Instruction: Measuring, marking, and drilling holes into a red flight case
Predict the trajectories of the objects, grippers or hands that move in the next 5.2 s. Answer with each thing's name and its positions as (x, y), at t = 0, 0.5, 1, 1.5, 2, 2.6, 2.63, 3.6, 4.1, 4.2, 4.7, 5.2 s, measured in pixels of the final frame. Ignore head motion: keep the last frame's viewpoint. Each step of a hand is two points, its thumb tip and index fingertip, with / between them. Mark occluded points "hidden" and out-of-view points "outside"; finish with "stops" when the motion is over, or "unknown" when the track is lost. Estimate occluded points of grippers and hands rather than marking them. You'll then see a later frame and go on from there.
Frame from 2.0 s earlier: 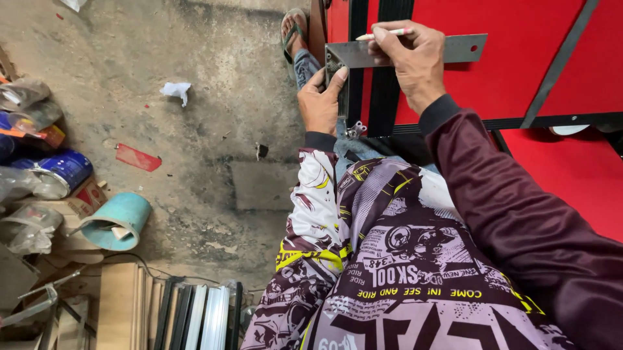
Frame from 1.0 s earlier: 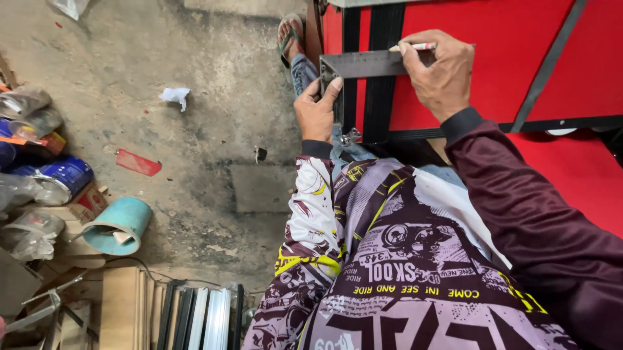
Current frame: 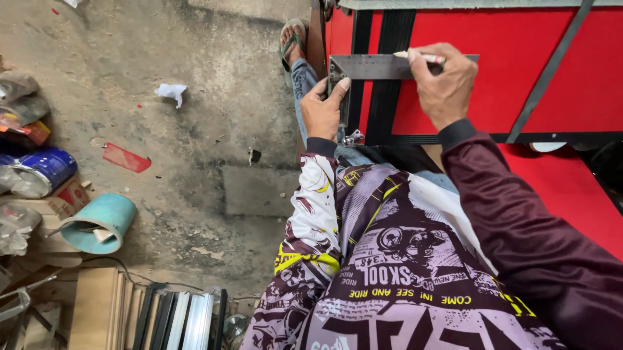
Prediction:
metal try square: (378, 67) (386, 68) (293, 111) (370, 56) (368, 59) (367, 59) (366, 58) (370, 56) (367, 56) (366, 55) (369, 55) (236, 155)
white pencil: (419, 56) (481, 39) outside (324, 19) (330, 36) (337, 42) (337, 43) (338, 47) (335, 49) (333, 49) (320, 26) (477, 35)
left hand: (344, 84)/(339, 77) (337, 90)/(333, 81) (290, 141)/(284, 130) (372, 90)/(360, 67) (368, 94)/(358, 71) (366, 95)/(356, 71) (365, 94)/(356, 71) (373, 85)/(364, 67) (369, 85)/(361, 67) (368, 86)/(360, 67) (377, 88)/(362, 67) (235, 152)/(236, 158)
right hand: (414, 51)/(416, 55) (481, 29)/(479, 39) outside (315, 27)/(333, 27) (322, 43)/(341, 37) (334, 56)/(352, 42) (335, 57)/(353, 42) (338, 57)/(351, 53) (335, 59)/(347, 56) (335, 60)/(346, 57) (324, 38)/(332, 32) (479, 25)/(466, 34)

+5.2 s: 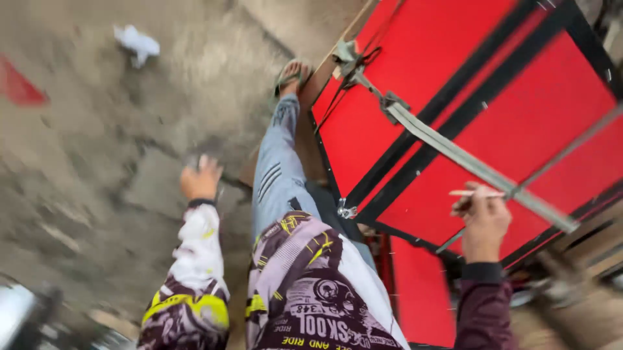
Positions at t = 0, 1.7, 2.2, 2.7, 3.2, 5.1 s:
metal try square: (200, 158) (442, 325) (431, 254) (442, 247) (442, 247) hidden
white pencil: (476, 193) hidden hidden hidden hidden (542, 267)
left hand: (206, 159)/(202, 164) (527, 313)/(545, 301) (494, 222)/(521, 187) unknown
right hand: (481, 189)/(468, 187) (441, 344)/(444, 349) (427, 268)/(427, 269) (433, 256)/(428, 252) (435, 255)/(431, 251) (471, 251)/(470, 248)

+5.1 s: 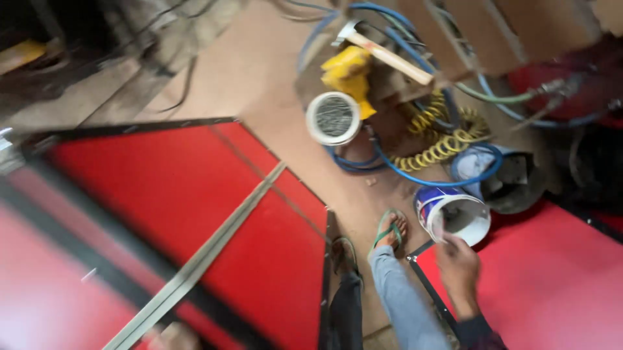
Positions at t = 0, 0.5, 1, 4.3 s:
white pencil: (440, 231) (274, 104) stops
white plastic tub of rivets: (333, 119) (334, 122) (326, 138) hidden
right hand: (440, 246)/(441, 237) (357, 124)/(371, 112) (351, 139)/(351, 131) outside

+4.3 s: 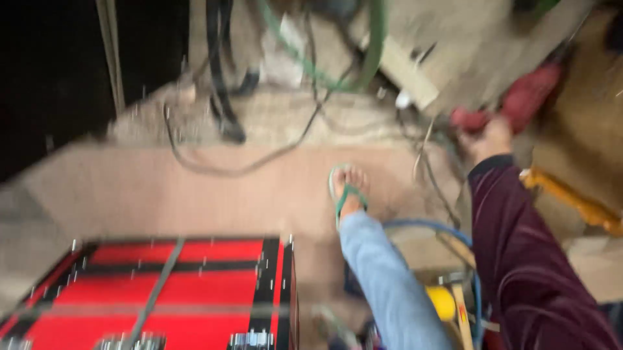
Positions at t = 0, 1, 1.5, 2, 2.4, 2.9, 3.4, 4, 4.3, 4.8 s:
red electric drill: (518, 100) hidden outside hidden hidden outside outside outside outside outside

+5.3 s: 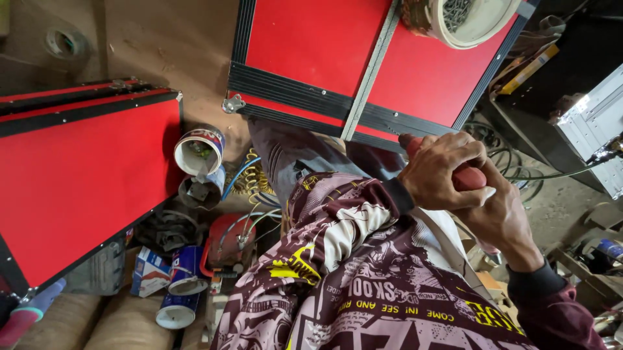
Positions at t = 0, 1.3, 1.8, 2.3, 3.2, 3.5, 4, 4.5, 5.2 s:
red electric drill: (458, 172) (464, 169) (470, 189) (378, 152) (367, 140) (355, 146) (381, 164) (367, 159) (360, 157)
left hand: (487, 193)/(479, 165) (488, 187)/(475, 160) (488, 209)/(489, 147) (395, 182)/(390, 136) (380, 168)/(381, 124) (371, 170)/(368, 120) (398, 195)/(386, 142) (383, 190)/(380, 126) (374, 185)/(372, 131)
right hand: (446, 203)/(462, 161) (443, 203)/(456, 158) (459, 226)/(469, 176) (374, 193)/(373, 138) (367, 181)/(361, 128) (356, 186)/(345, 124) (385, 203)/(370, 143) (374, 202)/(360, 148) (367, 197)/(354, 140)

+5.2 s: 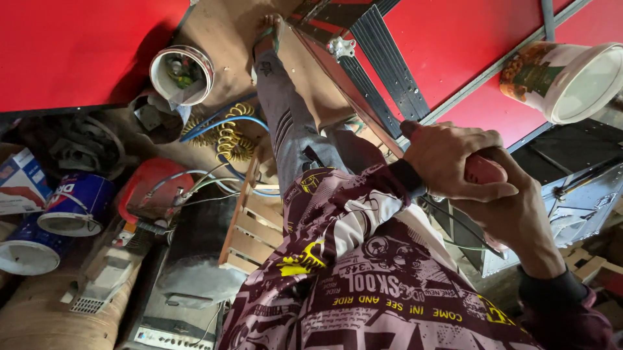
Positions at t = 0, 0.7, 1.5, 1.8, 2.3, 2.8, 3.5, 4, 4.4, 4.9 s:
red electric drill: (475, 167) (474, 151) (521, 230) (497, 236) (499, 230) (498, 225) (498, 225) (497, 220) (507, 239) (487, 254)
left hand: (506, 197)/(493, 150) (507, 172)/(488, 133) (536, 257)/(531, 206) (525, 266)/(504, 235) (530, 257)/(508, 229) (529, 250)/(506, 222) (529, 249)/(505, 221) (525, 243)/(502, 215) (542, 267)/(520, 232) (555, 298)/(537, 242)
right hand: (452, 205)/(471, 150) (461, 194)/(464, 141) (513, 242)/(508, 216) (468, 255)/(484, 233) (469, 248)/(484, 224) (469, 244)/(486, 220) (471, 242)/(487, 218) (465, 240)/(488, 213) (484, 259)/(495, 230) (480, 277)/(478, 243)

